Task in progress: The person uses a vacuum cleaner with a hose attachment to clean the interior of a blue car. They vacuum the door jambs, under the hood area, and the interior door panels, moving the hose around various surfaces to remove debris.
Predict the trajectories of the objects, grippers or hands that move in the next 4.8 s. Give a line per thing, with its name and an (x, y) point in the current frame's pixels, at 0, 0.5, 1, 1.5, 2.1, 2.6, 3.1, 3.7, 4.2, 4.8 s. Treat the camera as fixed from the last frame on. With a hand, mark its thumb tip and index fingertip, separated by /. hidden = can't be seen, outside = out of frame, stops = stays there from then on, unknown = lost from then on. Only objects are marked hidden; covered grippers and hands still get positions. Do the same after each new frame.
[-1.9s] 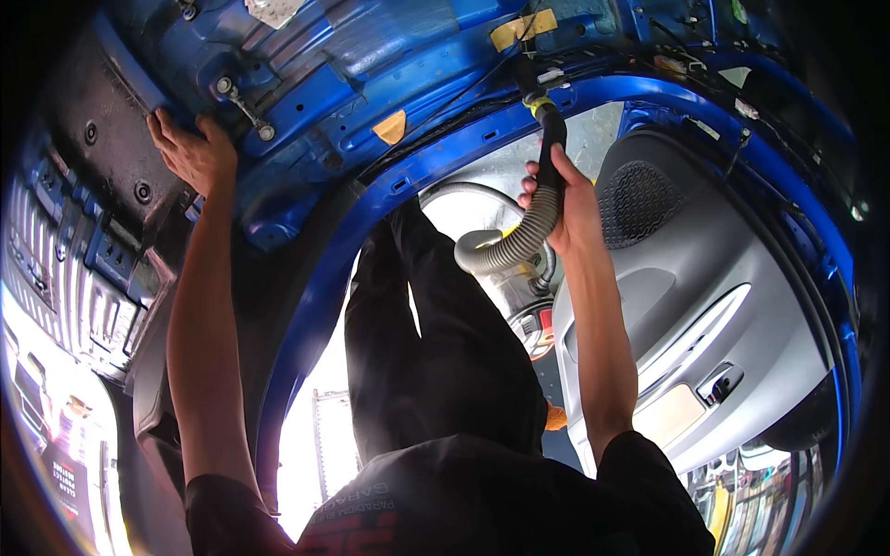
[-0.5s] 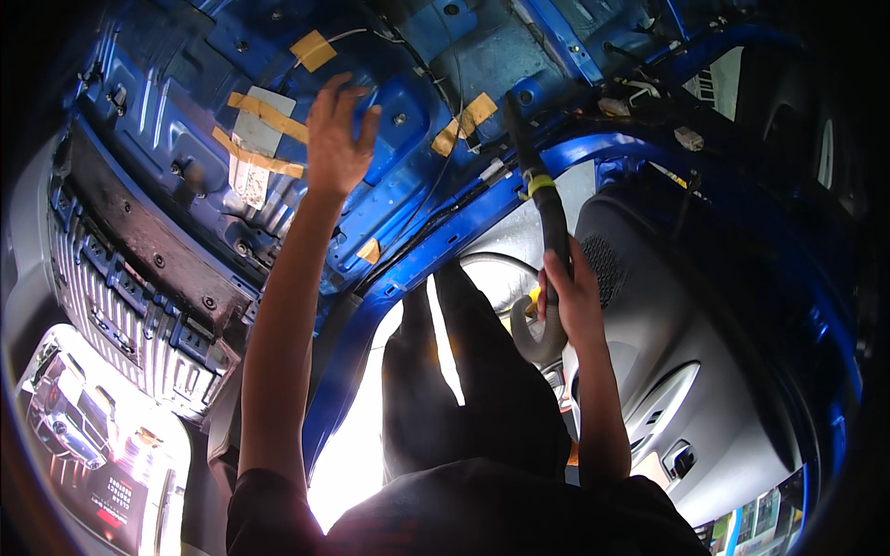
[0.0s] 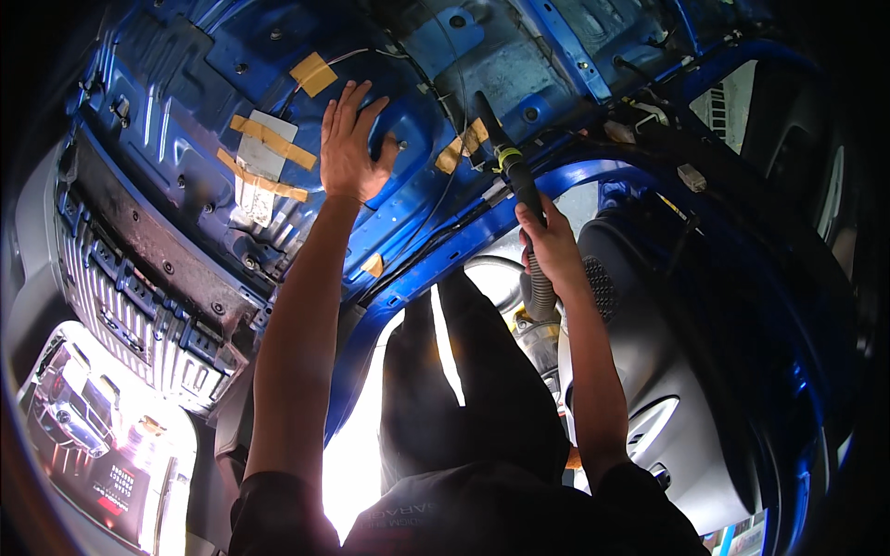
grey ribbed vacuum hose with black crevice nozzle: (526, 192) (566, 202) (558, 196) (558, 192) (550, 194) (556, 191) (510, 86) (529, 81) (566, 116) (483, 29)
left hand: (388, 133)/(388, 97) (384, 138)/(387, 100) (383, 138)/(388, 99) (385, 138)/(388, 99) (385, 139)/(388, 100) (384, 140)/(386, 101) (390, 136)/(384, 100) (377, 82)/(367, 53) (378, 85)/(370, 58) (380, 87)/(373, 59)
right hand: (518, 203)/(519, 199) (555, 209)/(550, 218) (552, 205)/(547, 211) (552, 197)/(546, 213) (543, 205)/(537, 213) (545, 199)/(536, 208) (497, 87)/(499, 101) (516, 84)/(528, 87) (553, 124)/(573, 113) (463, 37)/(480, 19)

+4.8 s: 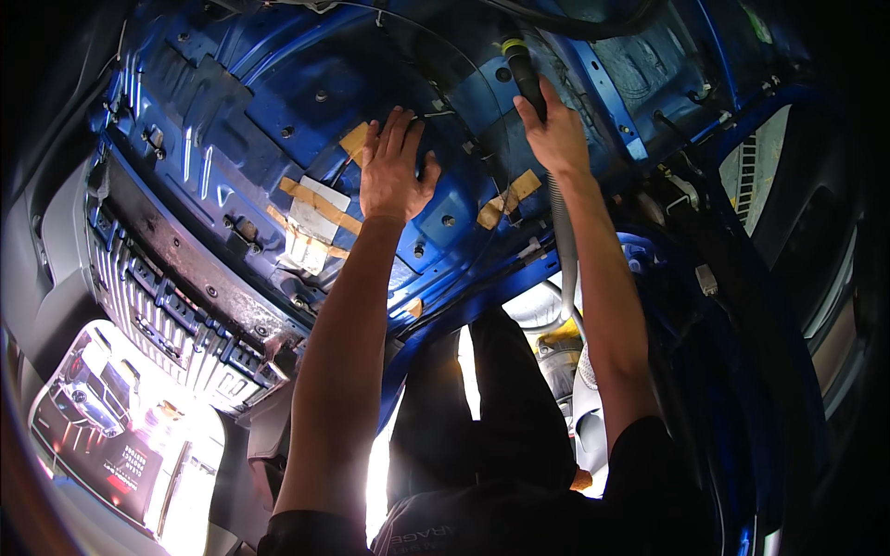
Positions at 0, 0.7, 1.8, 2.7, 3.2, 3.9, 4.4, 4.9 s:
grey ribbed vacuum hose with black crevice nozzle: (531, 95) (544, 121) (549, 111) (552, 153) (535, 172) (578, 209) (584, 255) (538, 316)
left hand: (429, 153)/(421, 122) (433, 157)/(422, 124) (429, 155)/(422, 124) (429, 155)/(419, 124) (426, 154)/(420, 122) (418, 154)/(413, 122) (429, 156)/(422, 123) (417, 134)/(423, 122)
right hand: (511, 104)/(528, 81) (538, 135)/(538, 125) (534, 120)/(542, 114) (544, 161)/(545, 150) (534, 187)/(532, 183) (569, 204)/(556, 212) (597, 238)/(576, 236) (528, 346)/(530, 330)

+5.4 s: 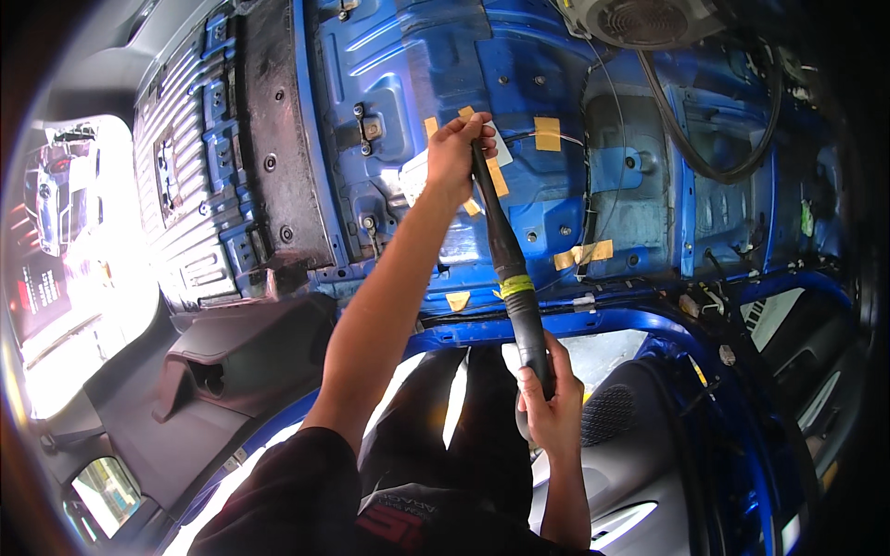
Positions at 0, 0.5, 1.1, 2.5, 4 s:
grey ribbed vacuum hose with black crevice nozzle: (530, 341) (508, 311) (555, 196) (567, 89) (540, 42)
left hand: (476, 114)/(490, 122) (418, 122)/(431, 123) (460, 112)/(426, 95) (461, 124)/(427, 103) (460, 126)/(426, 105)
right hand: (524, 369)/(538, 334) (501, 339)/(525, 293) (540, 217)/(563, 208) (558, 105)/(569, 103) (531, 47)/(541, 63)

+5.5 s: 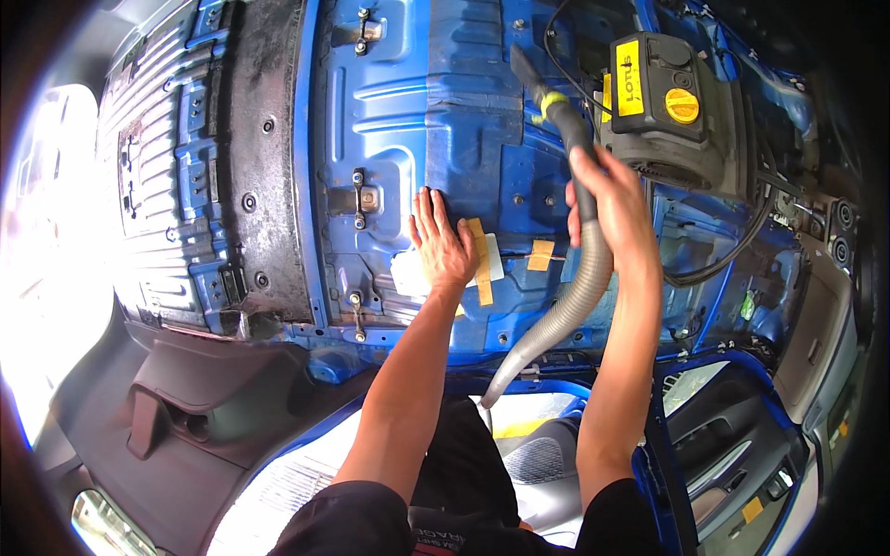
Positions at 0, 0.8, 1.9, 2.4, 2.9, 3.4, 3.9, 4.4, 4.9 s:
grey ribbed vacuum hose with black crevice nozzle: (578, 145) (578, 89) (621, 101) (472, 29) outside (488, 28) (417, 11) (444, 36) outside
right hand: (568, 149)/(563, 163) (563, 94)/(574, 110) (612, 64)/(605, 91) (407, 10)/(425, 29) outside/(483, 5) (376, 14)/(394, 16) (337, 36)/(362, 30) (404, 34)/(424, 32) outside

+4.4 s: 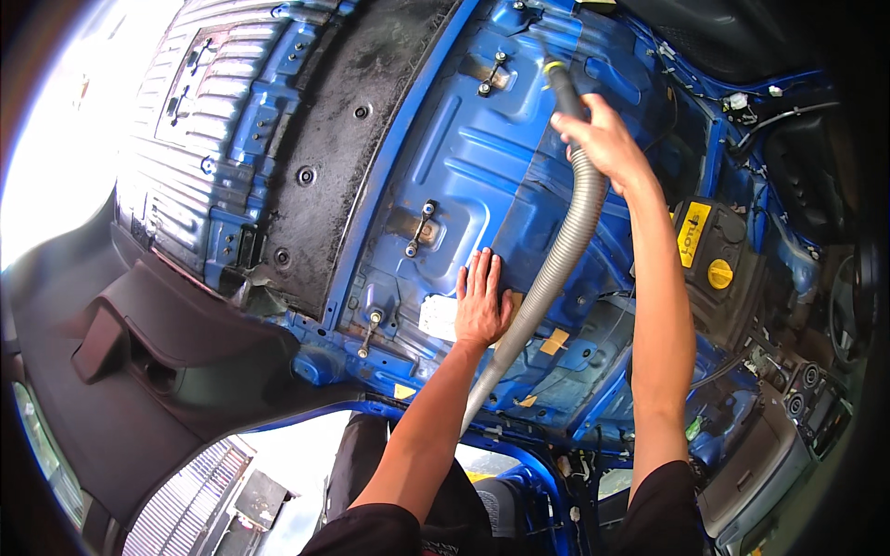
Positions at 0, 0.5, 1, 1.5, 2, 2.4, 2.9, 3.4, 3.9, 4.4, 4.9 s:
grey ribbed vacuum hose with black crevice nozzle: (577, 132) (564, 78) (577, 101) (638, 131) (708, 175) (714, 212) (665, 232) (604, 374) (594, 393) (582, 401) (519, 451)
left hand: (507, 293)/(495, 255) (508, 292)/(492, 254) (506, 293)/(490, 254) (501, 291)/(488, 254) (500, 290)/(488, 253) (500, 289)/(488, 252) (498, 287)/(487, 250) (497, 281)/(484, 245) (496, 274)/(480, 238) (493, 269)/(475, 228) (497, 266)/(475, 222)
right hand: (550, 114)/(560, 116) (565, 30)/(556, 45) (569, 59)/(558, 79) (629, 93)/(628, 100) (697, 124)/(695, 139) (712, 164)/(705, 181) (662, 227)/(666, 221) (596, 379)/(619, 364) (588, 398)/(588, 393) (575, 402)/(584, 402) (517, 447)/(521, 453)

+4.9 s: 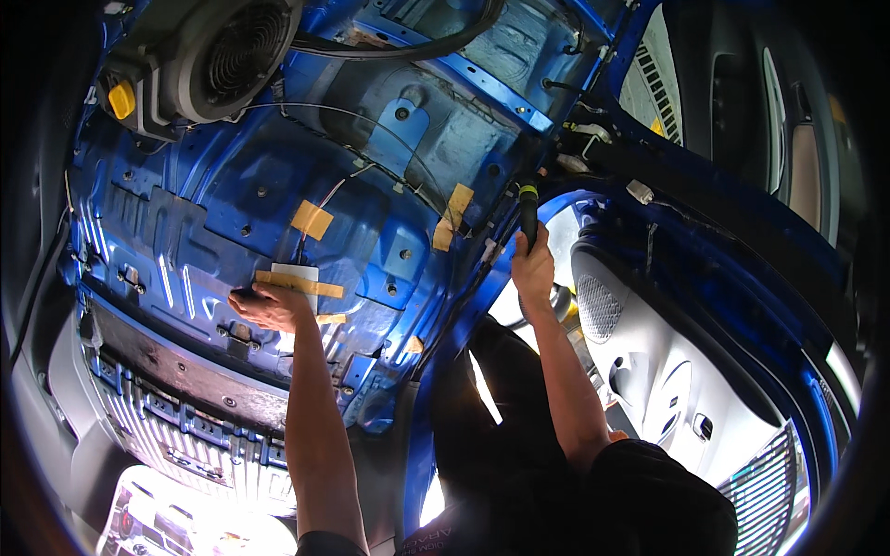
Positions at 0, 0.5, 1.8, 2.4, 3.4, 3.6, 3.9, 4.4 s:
grey ribbed vacuum hose with black crevice nozzle: (528, 225) (491, 260) (464, 168) (440, 153) (420, 129) (422, 109) (391, 164) (483, 150)
right hand: (518, 230)/(536, 219) (494, 256)/(486, 266) (450, 180)/(450, 186) (432, 163)/(432, 170) (402, 121)/(410, 128) (409, 92)/(411, 105) (387, 146)/(386, 159) (479, 158)/(483, 152)

